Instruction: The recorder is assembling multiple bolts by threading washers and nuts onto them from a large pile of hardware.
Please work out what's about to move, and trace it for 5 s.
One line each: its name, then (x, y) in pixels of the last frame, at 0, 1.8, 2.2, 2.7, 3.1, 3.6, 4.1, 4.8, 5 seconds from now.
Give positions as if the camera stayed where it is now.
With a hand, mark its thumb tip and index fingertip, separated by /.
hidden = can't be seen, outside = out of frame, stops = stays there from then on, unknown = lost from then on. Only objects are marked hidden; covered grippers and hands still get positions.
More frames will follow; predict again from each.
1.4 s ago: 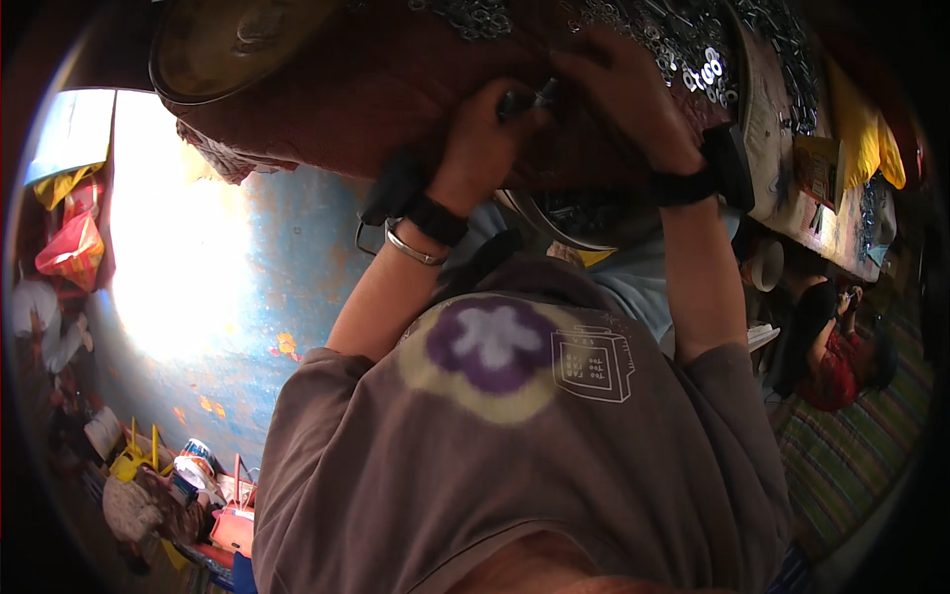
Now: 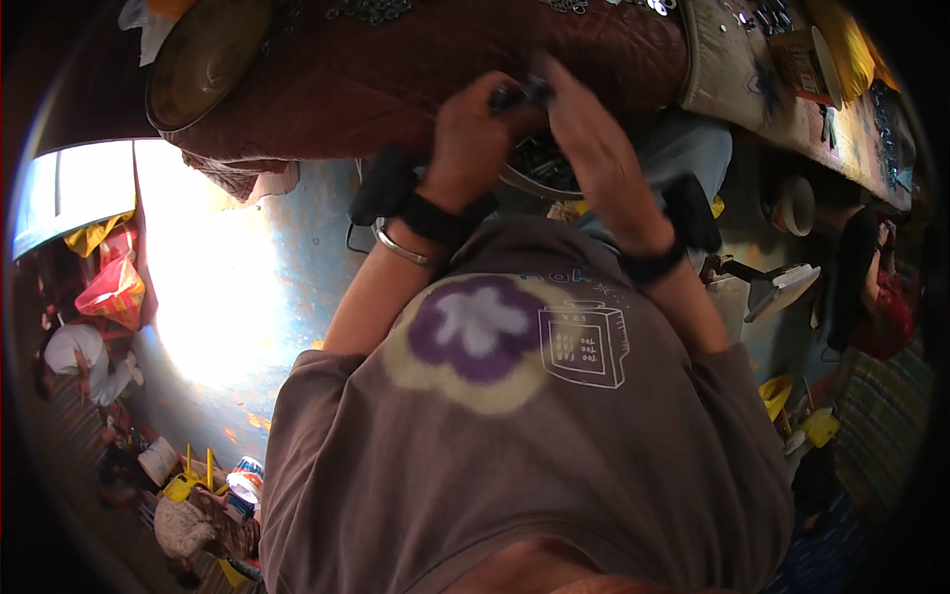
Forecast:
bunch of sleeved bolts with washers and nuts: (520, 95) (564, 130) (569, 149) (553, 122) (530, 104) (522, 91) (478, 87) stops
left hand: (528, 108)/(523, 97) (568, 146)/(568, 138) (573, 160)/(566, 151) (552, 139)/(548, 131) (536, 115)/(540, 115) (525, 107)/(526, 105) (490, 101)/(486, 91) (475, 102)/(472, 92) (484, 104)/(482, 94)
right hand: (553, 125)/(545, 69) (584, 107)/(573, 99) (590, 140)/(585, 126) (560, 132)/(560, 116) (588, 17)/(593, 13) (547, 55)/(547, 48) (481, 39)/(485, 25) (472, 48)/(468, 34) (481, 70)/(472, 58)

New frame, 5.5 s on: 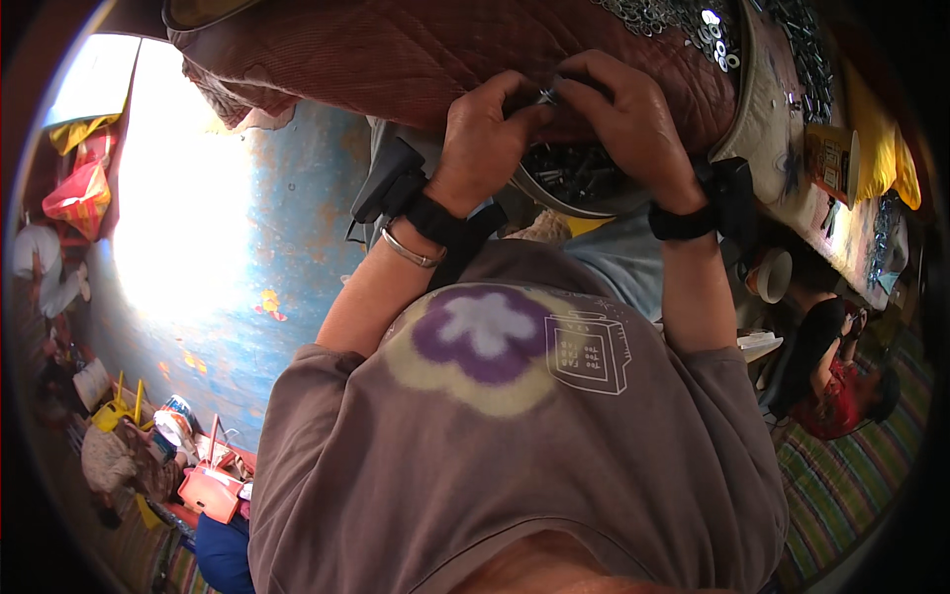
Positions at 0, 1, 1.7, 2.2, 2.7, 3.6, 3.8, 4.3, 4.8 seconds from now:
bunch of sleeved bolts with washers and nuts: (545, 97) (578, 141) hidden hidden hidden hidden hidden hidden hidden
left hand: (547, 116)/(544, 98) (569, 147)/(566, 128) outside outside outside outside outside (620, 7)/outside outside
right hand: (557, 80)/(566, 81) (661, 107)/(643, 67) (649, 34)/(638, 12) outside (642, 10)/outside (646, 8)/outside (652, 5)/outside (630, 21)/outside (639, 8)/outside

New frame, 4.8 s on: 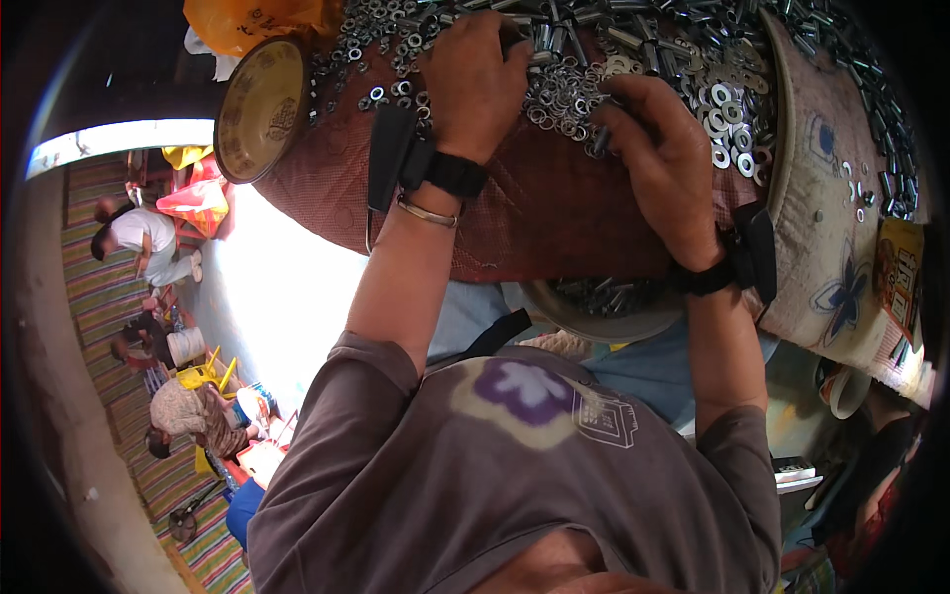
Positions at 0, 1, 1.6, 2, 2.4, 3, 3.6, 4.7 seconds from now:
bunch of steel bolts with sleeves: hidden (573, 102) (546, 97) (538, 100) (551, 112) (452, 42) hidden hidden
steel bolt: (600, 141) (641, 83) (597, 99) (576, 113) (583, 131) hidden hidden hidden
left hand: (524, 42)/(511, 30) (587, 118)/(583, 91) (562, 103)/(554, 87) (556, 105)/(549, 91) (557, 115)/(578, 118) (476, 50)/(484, 44) (537, 50)/(512, 38) (599, 67)/(568, 56)
right hand: (608, 116)/(607, 90) (686, 79)/(678, 62) (632, 101)/(624, 86) (591, 129)/(588, 121) (576, 155)/(589, 142) (598, 125)/(602, 98) (599, 127)/(600, 104) (614, 116)/(609, 98)

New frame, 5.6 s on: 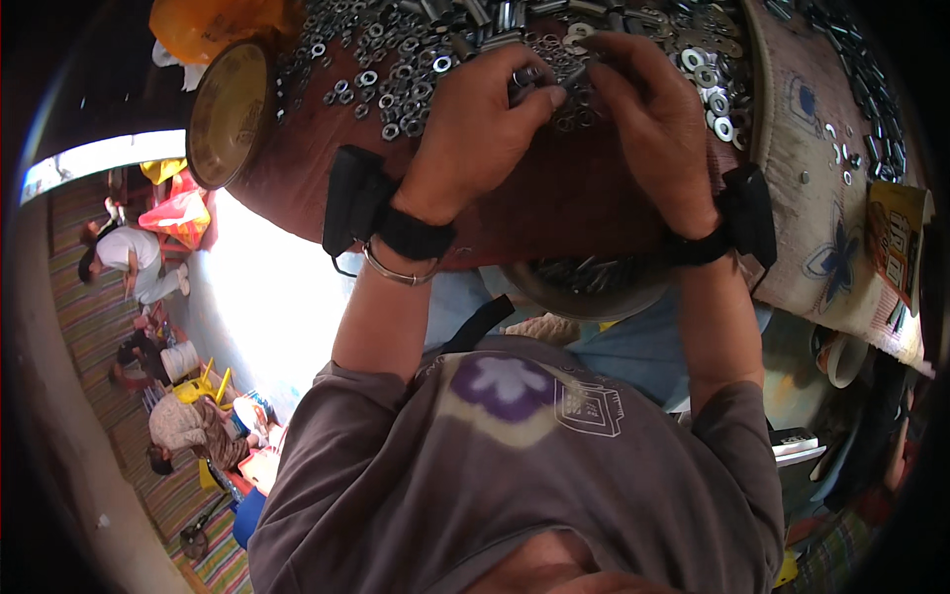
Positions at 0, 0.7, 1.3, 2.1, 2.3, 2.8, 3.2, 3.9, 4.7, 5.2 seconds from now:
bunch of steel bolts with sleeves: (522, 80) (471, 44) (454, 40) (498, 83) (496, 88) (484, 80) (457, 4) (482, 28) (513, 60) (490, 29)
steel bolt: hidden (555, 94) (573, 62) (545, 98) (543, 105) hidden hidden hidden hidden hidden
steel bolt: hidden hidden hidden hidden hidden hidden hidden hidden (629, 54) (606, 50)
left hand: (555, 93)/(543, 79) (468, 56)/(473, 30) (458, 36)/(469, 39) (487, 71)/(498, 76) (490, 82)/(506, 85) (475, 71)/(494, 69) (485, 11)/(481, 2) (528, 3)/outside (540, 67)/(529, 47) (501, 46)/(489, 25)
right hand: (601, 68)/(599, 43) (589, 77)/(585, 67) (627, 58)/(617, 38) (559, 103)/(566, 89) (552, 115)/(560, 105) (546, 117)/(560, 86) (580, 85)/(579, 67) (576, 88)/(573, 71) (606, 69)/(604, 75) (594, 73)/(587, 54)

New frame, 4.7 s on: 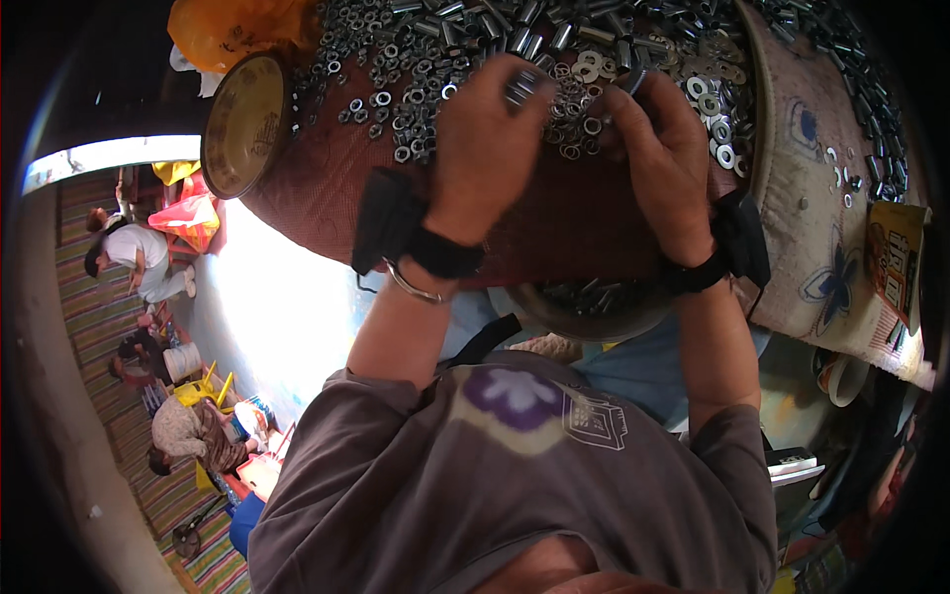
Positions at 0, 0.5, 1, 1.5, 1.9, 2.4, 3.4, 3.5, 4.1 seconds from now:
bunch of steel bolts with sleeves: (521, 88) (499, 54) (453, 42) (433, 92) (393, 177) (407, 211) (413, 137) (408, 132) (422, 60)
steel bolt: (634, 83) (611, 79) (606, 88) (614, 106) (491, 195) (458, 248) hidden hidden hidden
left hand: (547, 95)/(538, 75) (510, 72)/(499, 50) (466, 36)/(478, 33) (447, 83)/(464, 71) (412, 180)/(433, 152) (414, 203)/(435, 200) (419, 133)/(438, 123) (415, 122)/(432, 112) (444, 61)/(451, 47)
right hand: (610, 99)/(609, 103) (599, 102)/(593, 83) (592, 117)/(595, 89) (592, 141)/(599, 108) (492, 232)/(496, 206) (472, 282)/(477, 273) (524, 114)/(537, 95) (529, 97)/(539, 79) (471, 75)/(483, 58)

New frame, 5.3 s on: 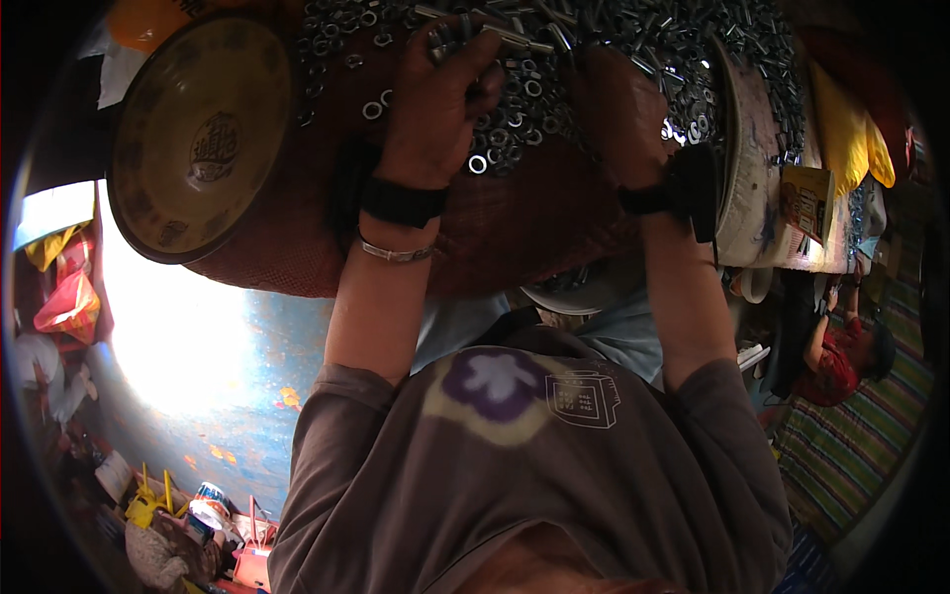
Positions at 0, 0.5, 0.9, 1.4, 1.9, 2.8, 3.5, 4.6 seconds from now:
bunch of steel bolts with sleeves: (457, 37) (448, 38) (454, 40) (464, 43) (464, 49) (464, 43) (448, 46) (479, 56)
steel bolt: hidden (580, 87) (562, 68) (564, 55) hidden hidden hidden hidden
left hand: (493, 43)/(483, 27) (486, 36)/(483, 27) (492, 39)/(488, 29) (512, 46)/(506, 45) (511, 80)/(512, 53) (489, 40)/(488, 32) (497, 51)/(491, 44) (526, 64)/(522, 46)
right hand: (572, 67)/(584, 67) (620, 87)/(615, 77) (577, 93)/(563, 78) (550, 71)/(548, 39) (504, 33)/outside (560, 35)/(573, 38) (577, 75)/(583, 63) (542, 86)/(550, 58)

